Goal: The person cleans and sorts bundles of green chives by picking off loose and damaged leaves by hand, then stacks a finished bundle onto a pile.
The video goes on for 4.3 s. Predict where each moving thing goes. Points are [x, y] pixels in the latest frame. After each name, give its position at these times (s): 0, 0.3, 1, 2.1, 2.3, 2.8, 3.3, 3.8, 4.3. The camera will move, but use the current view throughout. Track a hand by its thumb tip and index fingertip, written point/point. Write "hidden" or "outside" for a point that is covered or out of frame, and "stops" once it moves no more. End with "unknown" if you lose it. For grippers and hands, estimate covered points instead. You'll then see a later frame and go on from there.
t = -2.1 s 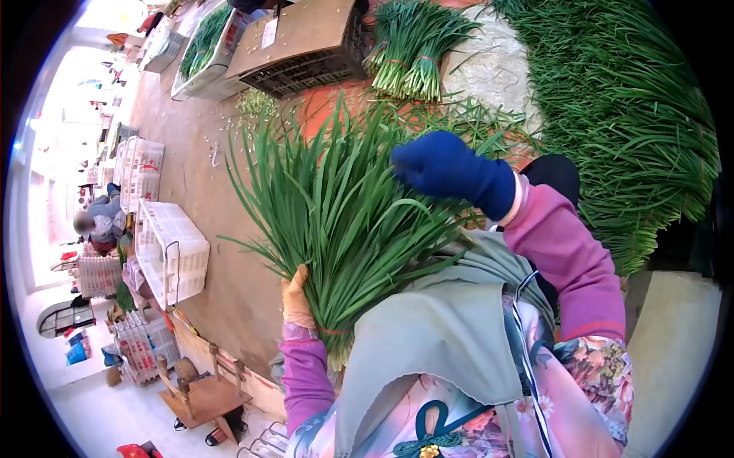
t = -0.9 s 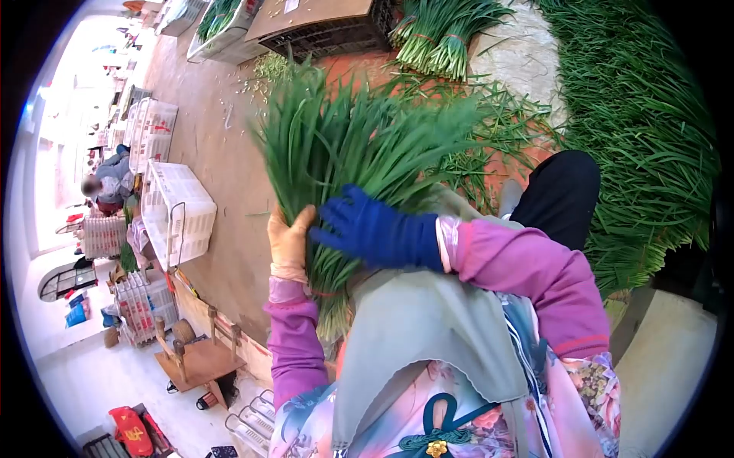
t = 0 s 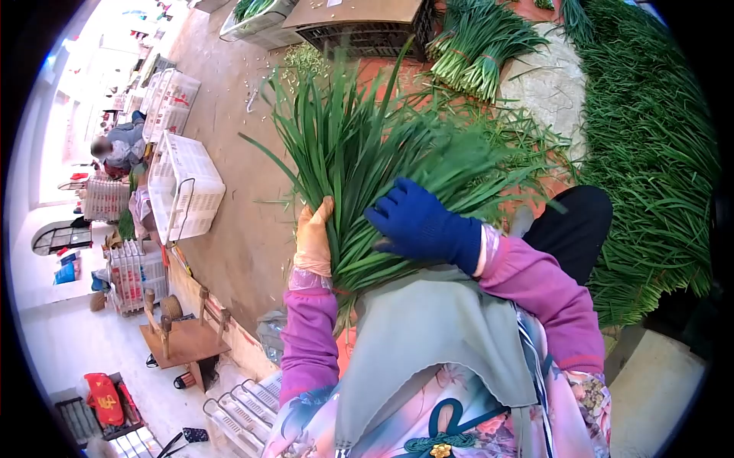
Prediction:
banded bundle of green chives: [361, 195] [365, 185] [384, 201] stops
left hand: [328, 199]/[332, 190] [325, 205]/[331, 197] [338, 223]/[341, 209] [342, 220]/[343, 209] [342, 220]/[343, 209] [348, 220]/[348, 207] [349, 222]/[350, 209] [347, 213]/[351, 202] [353, 219]/[353, 203]
right hand: [383, 244]/[368, 208] [395, 229]/[389, 209] [464, 123]/[447, 115] [477, 123]/[462, 94] [476, 116]/[466, 111] [427, 136]/[426, 117] [417, 149]/[415, 139] [453, 141]/[466, 133] [460, 126]/[453, 78]

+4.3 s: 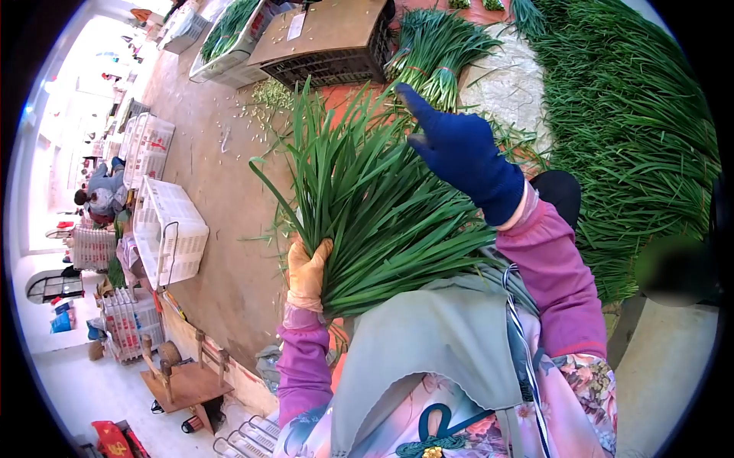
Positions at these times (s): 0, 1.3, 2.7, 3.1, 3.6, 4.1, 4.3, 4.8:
banded bundle of green chives: [361, 220] [372, 231] [326, 196] [338, 205] [341, 192] [330, 213] [328, 218] [329, 220]
left hand: [329, 242]/[328, 227] [337, 325]/[314, 244] [304, 213]/[306, 210] [313, 203]/[320, 207] [319, 209]/[294, 193] [247, 255]/[255, 243] [245, 272]/[250, 262] [245, 289]/[249, 282]
right hand: [414, 138]/[400, 94] [539, 151]/[529, 138] [434, 207]/[429, 197] [397, 161]/[393, 150] [359, 223]/[342, 203] [368, 216]/[350, 199] [368, 220]/[350, 206] [374, 215]/[363, 206]

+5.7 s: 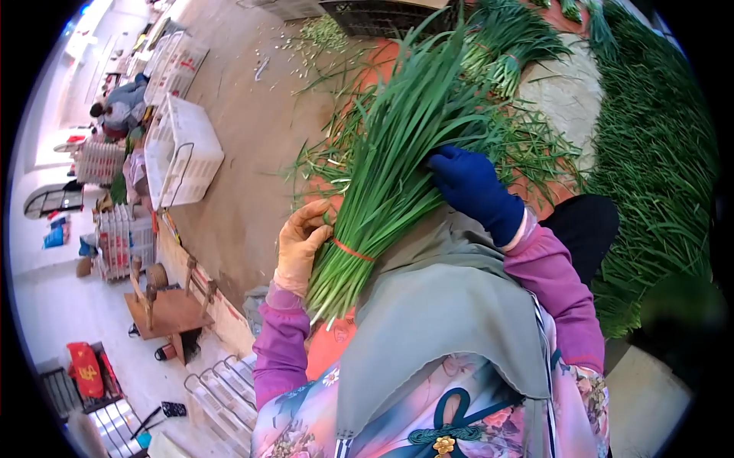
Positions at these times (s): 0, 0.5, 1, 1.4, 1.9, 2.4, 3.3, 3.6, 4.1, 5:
banded bundle of green chives: [388, 177] [395, 172] [396, 161] [369, 164] [365, 174] [374, 186] [390, 196] [391, 180] [395, 177] [399, 177]
left hand: [329, 229]/[325, 203] [296, 250]/[292, 229] [376, 170]/[362, 143] [342, 177]/[341, 160] [340, 202]/[338, 184] [351, 206]/[349, 190] [360, 219]/[357, 200] [354, 216]/[350, 199] [353, 221]/[351, 204] [359, 208]/[357, 195]
right hand: [439, 174]/[427, 164] [437, 176]/[428, 167] [422, 194]/[411, 181] [412, 209]/[393, 193] [389, 230]/[381, 204] [392, 122]/[392, 95] [401, 141]/[399, 125] [523, 30]/[496, 37] [479, 65]/[459, 19] [517, 110]/[503, 112]

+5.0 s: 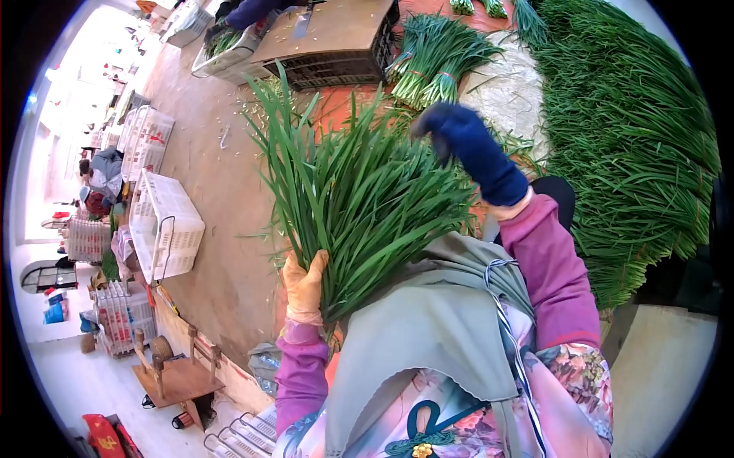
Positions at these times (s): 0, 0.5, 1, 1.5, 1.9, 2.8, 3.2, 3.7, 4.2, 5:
banded bundle of green chives: [350, 218] [354, 215] [353, 217] [355, 218] [356, 217] [362, 221] [336, 220] [324, 227] [325, 222] [316, 201]
left hand: [320, 252]/[317, 241] [323, 250]/[317, 234] [323, 249]/[317, 235] [326, 250]/[320, 235] [329, 249]/[323, 235] [340, 245]/[331, 229] [321, 232]/[317, 217] [289, 233]/[291, 225] [316, 246]/[291, 225] [297, 221]/[296, 210]
right hand: [429, 130]/[419, 136] [447, 189]/[441, 153] [501, 107]/[486, 127] [431, 187]/[435, 180] [465, 156]/[463, 150] [376, 110]/[380, 102] [372, 247]/[341, 221] [388, 272]/[356, 257] [398, 223]/[364, 191] [334, 237]/[304, 227]

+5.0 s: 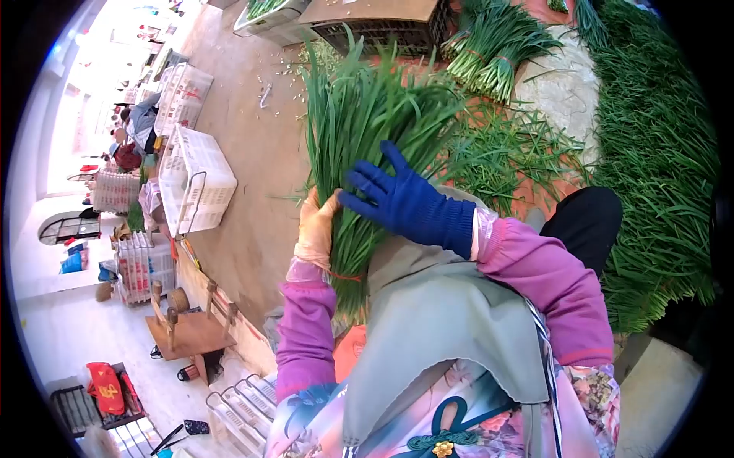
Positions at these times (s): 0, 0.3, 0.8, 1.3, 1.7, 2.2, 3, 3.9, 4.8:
banded bundle of green chives: [361, 172] [362, 185] [353, 185] [365, 207] [363, 210] [367, 211] [351, 80] [488, 18] [471, 29]
left hand: [338, 190]/[338, 178] [335, 191]/[333, 182] [340, 201]/[339, 184] [335, 235]/[334, 216] [331, 241]/[329, 221] [339, 240]/[336, 219] [384, 35]/[381, 42] [477, 32]/[443, 10] [498, 170]/[497, 160]
right hand: [377, 212]/[347, 198] [400, 222]/[374, 208] [380, 214]/[354, 172] [486, 201]/[478, 187] [516, 177]/[512, 161] [456, 205]/[452, 202] [494, 191]/[490, 168] [495, 19]/[509, 15] [578, 323]/[581, 324]

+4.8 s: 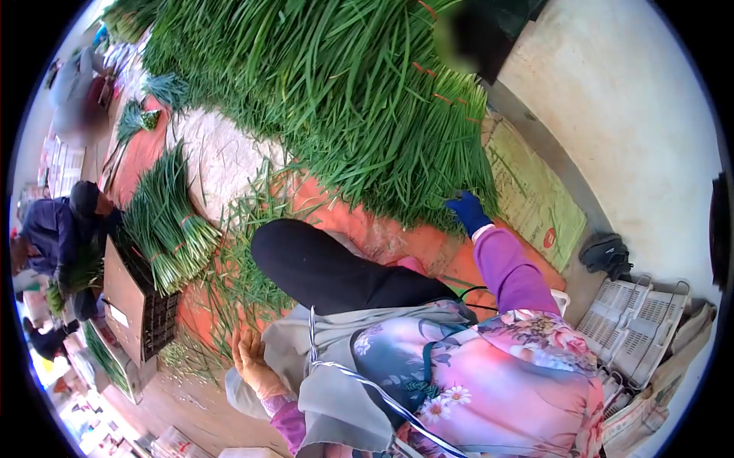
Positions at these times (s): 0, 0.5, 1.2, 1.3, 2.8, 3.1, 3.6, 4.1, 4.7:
banded bundle of green chives: hidden outside outside outside [270, 77] [98, 280] [144, 432] [273, 396] [262, 408]
left hand: [238, 344]/[235, 331] [234, 360]/[229, 351] [239, 374]/[231, 370] [239, 374]/[231, 369] [248, 277]/[253, 249] [187, 259]/[236, 181] [145, 457]/[128, 430] [269, 425]/[261, 414] [272, 432]/[262, 425]
right hand: [448, 201]/[451, 194] [402, 34]/[410, 1] outside outside outside [60, 122]/[48, 110] [190, 428]/[168, 427] [301, 353]/[287, 347] [308, 375]/[297, 369]

